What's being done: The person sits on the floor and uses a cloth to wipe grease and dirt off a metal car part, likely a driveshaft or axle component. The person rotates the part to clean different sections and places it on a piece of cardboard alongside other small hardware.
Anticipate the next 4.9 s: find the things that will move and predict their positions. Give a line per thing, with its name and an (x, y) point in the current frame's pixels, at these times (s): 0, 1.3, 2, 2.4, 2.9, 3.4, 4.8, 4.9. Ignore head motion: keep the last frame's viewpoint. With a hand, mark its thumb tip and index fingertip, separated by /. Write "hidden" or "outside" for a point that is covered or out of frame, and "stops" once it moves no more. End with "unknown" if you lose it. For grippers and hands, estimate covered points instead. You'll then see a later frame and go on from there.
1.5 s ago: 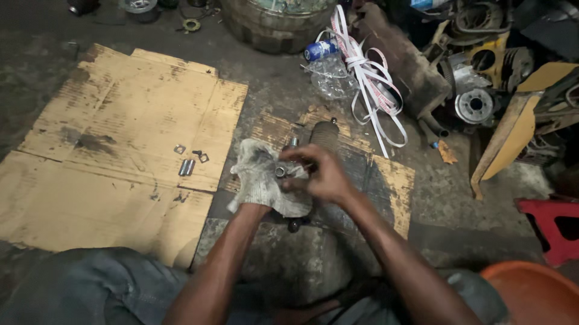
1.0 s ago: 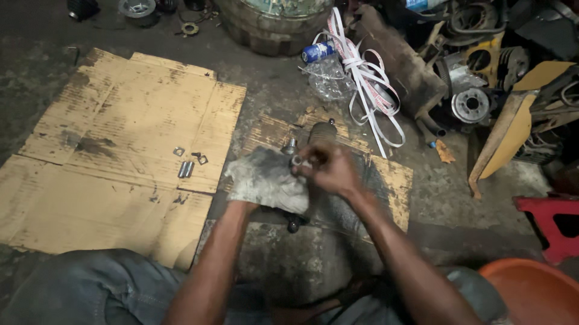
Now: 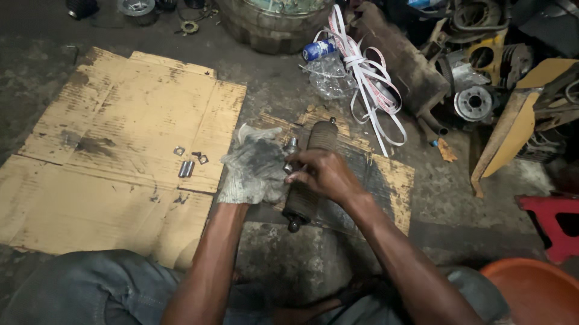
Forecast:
square metal slider block: (289, 167) hidden hidden (281, 162) (269, 162) (279, 164) stops
left hand: (280, 154)/(279, 152) (287, 155)/(282, 138) (286, 165)/(276, 148) (280, 164)/(273, 147) (273, 167)/(267, 146) (277, 172)/(253, 139) (274, 156)/(276, 139) (275, 154)/(279, 138)
right hand: (289, 176)/(286, 161) (295, 173)/(291, 158) (299, 160)/(298, 157) (309, 158)/(305, 143) (303, 164)/(306, 156) (307, 178)/(301, 153) (276, 181)/(268, 170) (274, 185)/(265, 173)

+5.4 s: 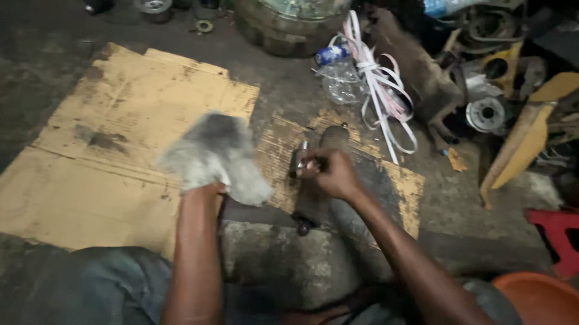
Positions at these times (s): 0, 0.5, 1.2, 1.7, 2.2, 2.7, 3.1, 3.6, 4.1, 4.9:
grease-stained white cloth: (215, 158) (158, 156) (259, 163) (262, 171) (269, 178) (284, 183) (287, 182) (293, 189) (293, 183) (295, 177)
square metal slider block: (301, 166) (223, 165) hidden hidden (218, 172) stops
round dark metal cap: hidden hidden hidden (348, 179) (342, 165) (290, 176) (289, 174) hidden hidden (295, 166)
left hand: (224, 135)/(224, 132) (170, 142)/(168, 141) (266, 151)/(268, 144) (278, 162)/(279, 154) (294, 172)/(294, 163) (310, 182)/(315, 169) (304, 178)/(306, 163) (304, 190)/(306, 175) (295, 184)/(294, 175) (301, 171)/(302, 160)
right hand: (301, 173)/(302, 159) (227, 170)/(226, 160) (363, 190)/(366, 180) (346, 191)/(346, 174) (343, 176)/(345, 159) (305, 192)/(314, 157) (317, 187)/(316, 178) (318, 172)/(315, 166) (325, 162)/(325, 162) (336, 160)/(340, 159)

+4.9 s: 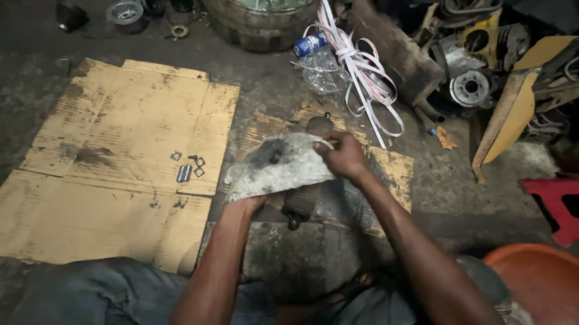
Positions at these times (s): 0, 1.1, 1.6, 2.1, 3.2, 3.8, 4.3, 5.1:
grease-stained white cloth: (276, 167) (276, 180) (271, 175) (265, 178) (252, 175) (260, 175) stops
round dark metal cap: (275, 156) hidden (287, 161) hidden hidden hidden hidden hidden
left hand: (281, 160)/(282, 149) (298, 187)/(294, 166) (286, 171)/(285, 156) (291, 162)/(289, 154) (273, 161)/(279, 156) (272, 160)/(274, 153) (276, 165)/(275, 155) (265, 154)/(281, 156)
right hand: (315, 145)/(320, 144) (295, 161)/(299, 161) (302, 163)/(300, 155) (291, 163)/(295, 163) (274, 178)/(275, 172) (279, 162)/(279, 159) (280, 173)/(284, 171) (275, 179)/(275, 162)

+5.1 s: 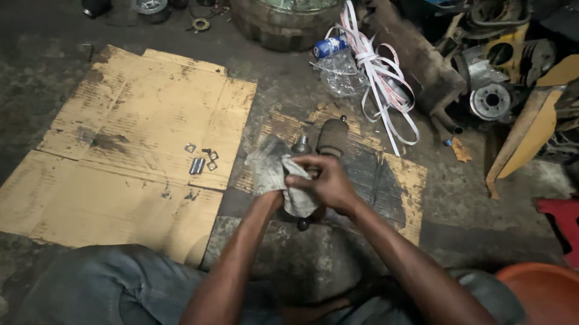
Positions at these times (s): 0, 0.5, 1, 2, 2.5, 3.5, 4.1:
grease-stained white cloth: (279, 173) (282, 172) (264, 168) (263, 166) (247, 173) (253, 166) (261, 172)
round dark metal cap: hidden (291, 177) (277, 170) (305, 159) (220, 136) (224, 151) (224, 151)
left hand: (279, 153)/(295, 157) (288, 162)/(297, 161) (259, 146)/(272, 146) (255, 145)/(275, 144) (265, 148)/(281, 147) (244, 143)/(257, 138) (258, 150)/(273, 144)
right hand: (290, 179)/(291, 163) (296, 167)/(299, 168) (301, 185)/(297, 155) (297, 172)/(300, 152) (223, 145)/(217, 131) (341, 177)/(345, 171) (337, 169)/(341, 172)

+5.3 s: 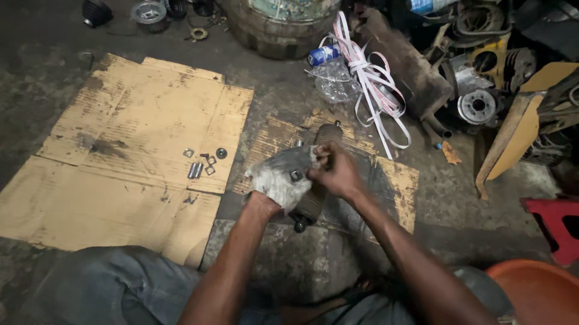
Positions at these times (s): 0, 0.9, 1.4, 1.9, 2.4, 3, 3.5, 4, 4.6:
square metal slider block: (295, 175) (287, 171) (296, 170) hidden hidden (300, 164) (304, 163) (307, 161) hidden
left hand: (308, 179)/(314, 160) (278, 158)/(293, 158) (285, 158)/(296, 155) (292, 163)/(303, 163) (293, 156)/(303, 160) (293, 152)/(305, 151) (302, 156)/(315, 155) (295, 158)/(307, 154) (298, 166)/(302, 163)
right hand: (310, 173)/(319, 153) (318, 172)/(307, 165) (315, 154)/(303, 161) (295, 183)/(305, 167) (306, 169)/(310, 168) (311, 160)/(308, 160) (310, 166)/(309, 162) (313, 162)/(310, 157) (313, 160)/(320, 161)

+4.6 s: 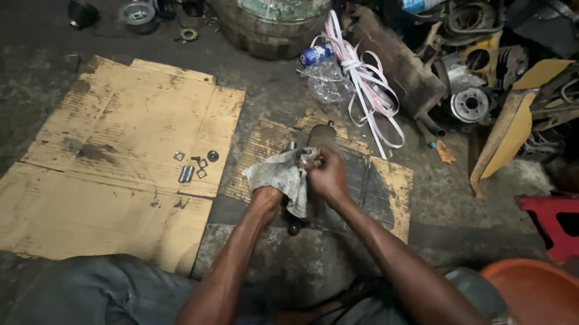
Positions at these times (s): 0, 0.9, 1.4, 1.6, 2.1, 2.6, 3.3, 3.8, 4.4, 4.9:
square metal slider block: hidden hidden hidden hidden hidden hidden (289, 166) hidden hidden (269, 161)
left hand: (290, 169)/(294, 167) (286, 172)/(289, 173) (281, 168)/(287, 166) (281, 166)/(291, 163) (284, 167)/(285, 160) (285, 171)/(290, 168) (275, 158)/(287, 157) (281, 161)/(293, 157) (283, 161)/(297, 158) (258, 153)/(279, 154)
right hand: (305, 163)/(312, 164) (296, 163)/(304, 166) (297, 161)/(300, 161) (296, 159)/(296, 158) (289, 170)/(292, 164) (297, 161)/(303, 151) (299, 169)/(298, 156) (302, 169)/(294, 159) (300, 169)/(301, 162) (306, 164)/(301, 164)

